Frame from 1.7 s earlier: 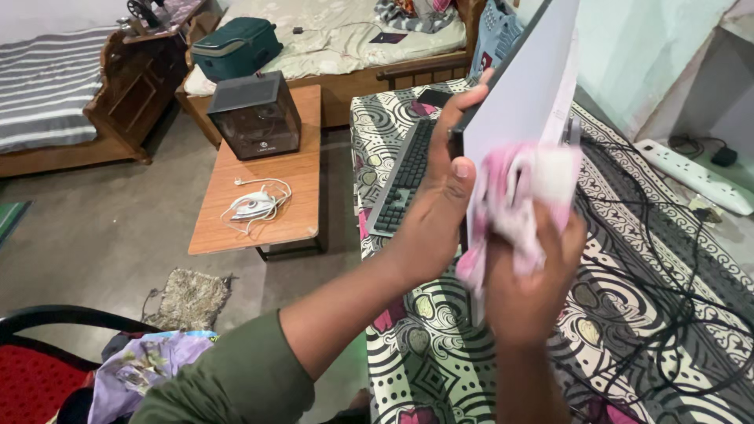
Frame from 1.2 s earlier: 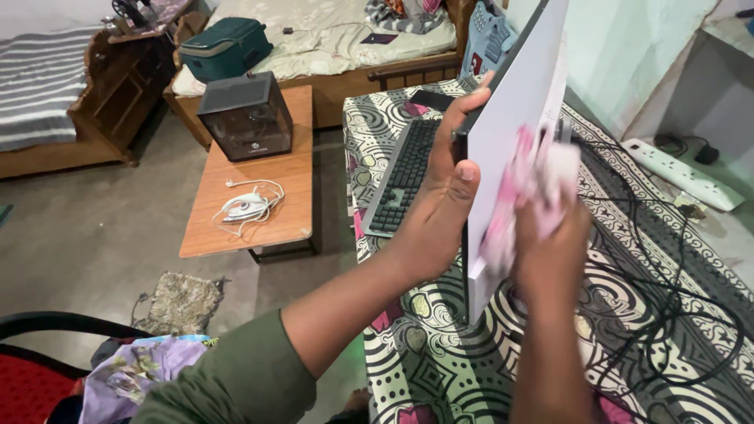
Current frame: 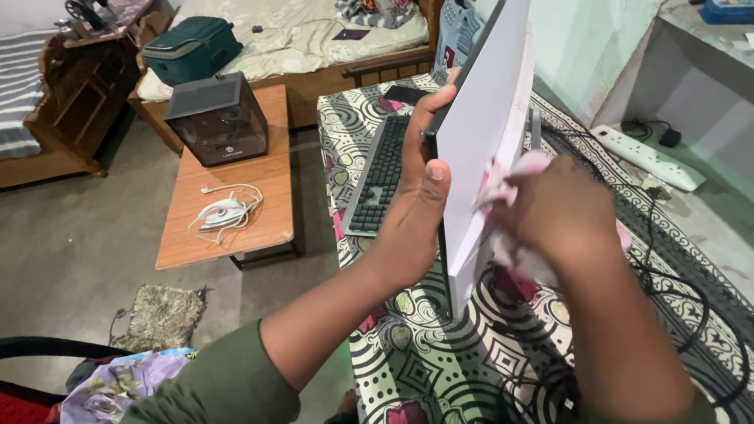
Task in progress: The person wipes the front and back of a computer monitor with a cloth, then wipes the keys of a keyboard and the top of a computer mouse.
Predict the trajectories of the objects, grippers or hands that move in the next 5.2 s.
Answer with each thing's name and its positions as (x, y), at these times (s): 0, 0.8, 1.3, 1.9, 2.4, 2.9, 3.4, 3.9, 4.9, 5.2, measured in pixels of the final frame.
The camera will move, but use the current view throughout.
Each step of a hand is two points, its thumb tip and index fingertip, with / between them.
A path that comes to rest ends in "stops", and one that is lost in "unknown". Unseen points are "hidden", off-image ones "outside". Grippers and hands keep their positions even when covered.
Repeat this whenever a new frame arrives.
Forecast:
pink and white cloth: (514, 212) (494, 287) (537, 121) (496, 258) (529, 204) (516, 243) (496, 305) (519, 262) (485, 254) (487, 123)
left hand: (438, 170)/(441, 99) (442, 173)/(450, 107) (444, 171)/(455, 105) (443, 175)/(449, 104) (444, 180)/(449, 108) (446, 188)/(448, 115) (449, 183)/(451, 109) (455, 186)/(455, 111) (433, 193)/(436, 113) (409, 195)/(420, 124)
right hand: (489, 218)/(508, 182) (489, 306)/(489, 261) (535, 136)/(537, 100) (489, 295)/(490, 242) (522, 207)/(541, 183) (524, 237)/(535, 220) (502, 301)/(517, 278) (526, 255)/(527, 237) (479, 287)/(497, 226) (483, 174)/(518, 93)

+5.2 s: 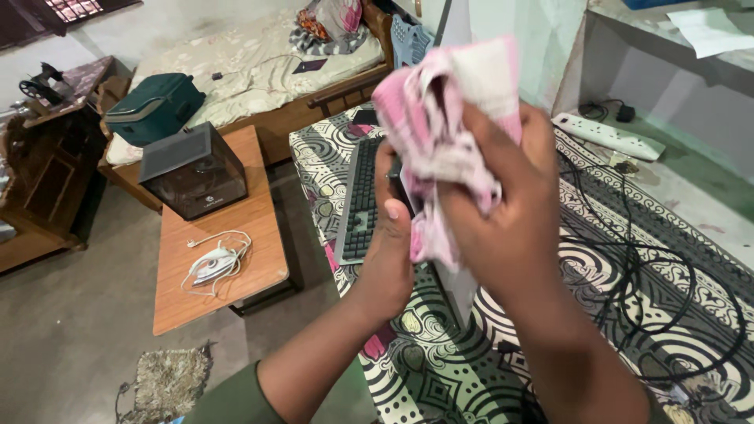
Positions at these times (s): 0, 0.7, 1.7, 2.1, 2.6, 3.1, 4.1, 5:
pink and white cloth: (444, 135) (439, 183) (447, 133) (463, 37) (460, 145) (480, 203) (430, 231) (441, 299)
left hand: (391, 206)/(389, 144) (384, 186)/(394, 128) (384, 179)/(388, 128) (382, 203)/(391, 156) (387, 166)/(390, 116) (387, 160)/(385, 110) (350, 217)/(378, 180) (352, 187)/(375, 188)
right hand: (449, 178)/(464, 108) (438, 218)/(450, 158) (453, 156)/(456, 107) (461, 29)/(465, 5) (458, 167)/(466, 131) (483, 202)/(480, 187) (425, 236)/(443, 222) (456, 289)/(475, 295)

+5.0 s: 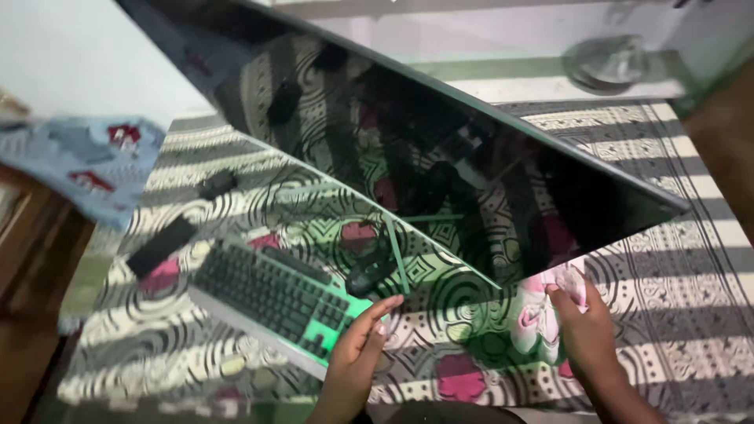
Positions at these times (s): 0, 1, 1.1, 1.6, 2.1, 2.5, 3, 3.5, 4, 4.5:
pink and white cloth: (544, 309) (505, 293) (507, 293) (391, 170) (206, 101) (303, 149) (202, 89) (166, 42) (125, 18) outside
left hand: (383, 327)/(396, 301) (271, 340)/(290, 327) (264, 334)/(282, 322) (191, 271)/(197, 260) (184, 254)/(195, 243) (174, 219)/(183, 203) (122, 23)/outside outside (157, 14)/(198, 30) (157, 28)/(195, 30)
right hand: (554, 288)/(555, 277) (468, 292)/(562, 345) (476, 282)/(558, 335) (371, 168)/(412, 202) (215, 140)/(199, 93) (308, 151)/(304, 171) (217, 122)/(192, 76) (184, 72)/(152, 29) (150, 41)/outside (103, 24)/outside

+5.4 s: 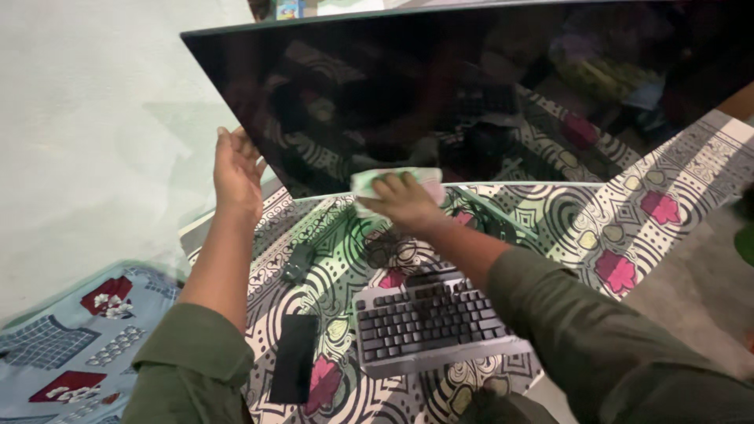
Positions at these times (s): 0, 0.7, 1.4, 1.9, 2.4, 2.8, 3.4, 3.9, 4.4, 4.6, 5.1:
pink and white cloth: (395, 186) (495, 181) (557, 189) (691, 49) (594, 159) (523, 161) (516, 219) (578, 278) (554, 283) (536, 291) (538, 311)
black and silver keyboard: (448, 318) (448, 318) (448, 318) (448, 318) (448, 318) (448, 318) (448, 318) (482, 308) (479, 337) (456, 353) (431, 355)
left hand: (220, 131)/(255, 121) (246, 129)/(242, 120) (233, 127)/(238, 121) (238, 129)/(245, 125) (241, 130)/(245, 131) (239, 127)/(252, 124) (278, 221)/(284, 204) (354, 318)/(349, 309) (348, 349)/(362, 344) (334, 376)/(347, 369) (330, 404)/(325, 383)
right hand: (392, 214)/(354, 196) (488, 206)/(469, 173) (546, 201)/(515, 177) (682, 99)/(720, 50) (582, 190)/(606, 148) (504, 182)/(539, 139) (521, 208)/(532, 180) (586, 261)/(584, 249) (558, 269)/(551, 251) (537, 276)/(533, 257) (539, 297)/(549, 265)

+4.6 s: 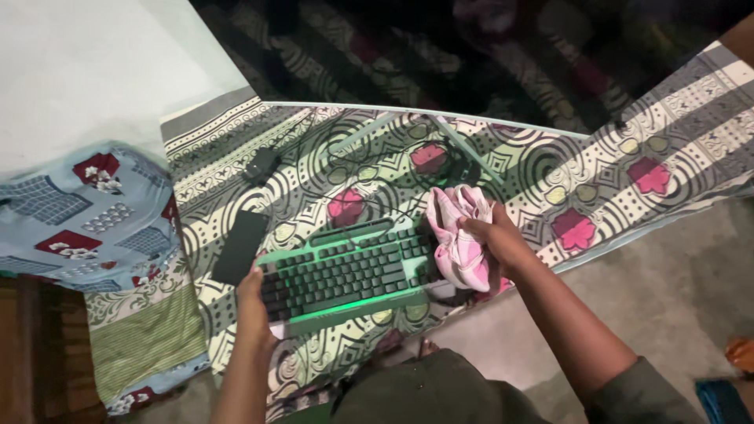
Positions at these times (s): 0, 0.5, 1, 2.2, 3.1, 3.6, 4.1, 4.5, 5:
pink and white cloth: (462, 237) (445, 252) (359, 271) (449, 266) (494, 283) (491, 307) (433, 248) (399, 214) (425, 206)
black and silver keyboard: (363, 273) (348, 272) (348, 272) (349, 267) (350, 269) (350, 269) (351, 273) (361, 274) (366, 272)
left hand: (257, 270)/(273, 267) (243, 290)/(248, 274) (252, 298)/(241, 274) (259, 299)/(246, 278) (315, 231)/(331, 207) (285, 165)/(287, 158) (334, 228)/(339, 227) (339, 229)/(342, 236) (342, 227)/(345, 235)
right hand: (464, 222)/(472, 205) (447, 239)/(472, 212) (353, 310)/(361, 247) (446, 260)/(468, 227) (494, 273)/(518, 243) (483, 295)/(505, 263) (438, 263)/(445, 218) (408, 229)/(371, 211) (412, 216)/(390, 205)

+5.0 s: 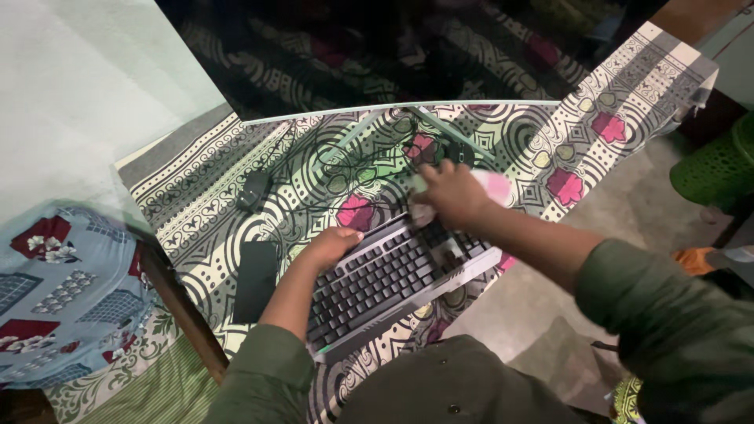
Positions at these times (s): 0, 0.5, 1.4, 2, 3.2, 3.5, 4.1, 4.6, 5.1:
pink and white cloth: (454, 196) (460, 198) (470, 224) (511, 221) (527, 255) (529, 267) (516, 243) (489, 234) (470, 223)
black smartphone: (254, 281) (254, 281) (254, 281) (254, 268) (213, 143) (228, 127) (226, 139) stops
left hand: (360, 237)/(363, 244) (364, 236)/(363, 244) (362, 239)/(361, 246) (279, 265)/(241, 250) (222, 167)/(202, 145) (245, 146)/(223, 116) (229, 175)/(222, 165) (296, 271)/(313, 267) (299, 272)/(314, 269)
right hand: (443, 208)/(416, 203) (473, 202)/(442, 184) (458, 225)/(439, 202) (502, 212)/(499, 177) (528, 248)/(528, 212) (531, 263)/(531, 224) (519, 239)/(516, 201) (495, 216)/(499, 184) (466, 244)/(472, 195)

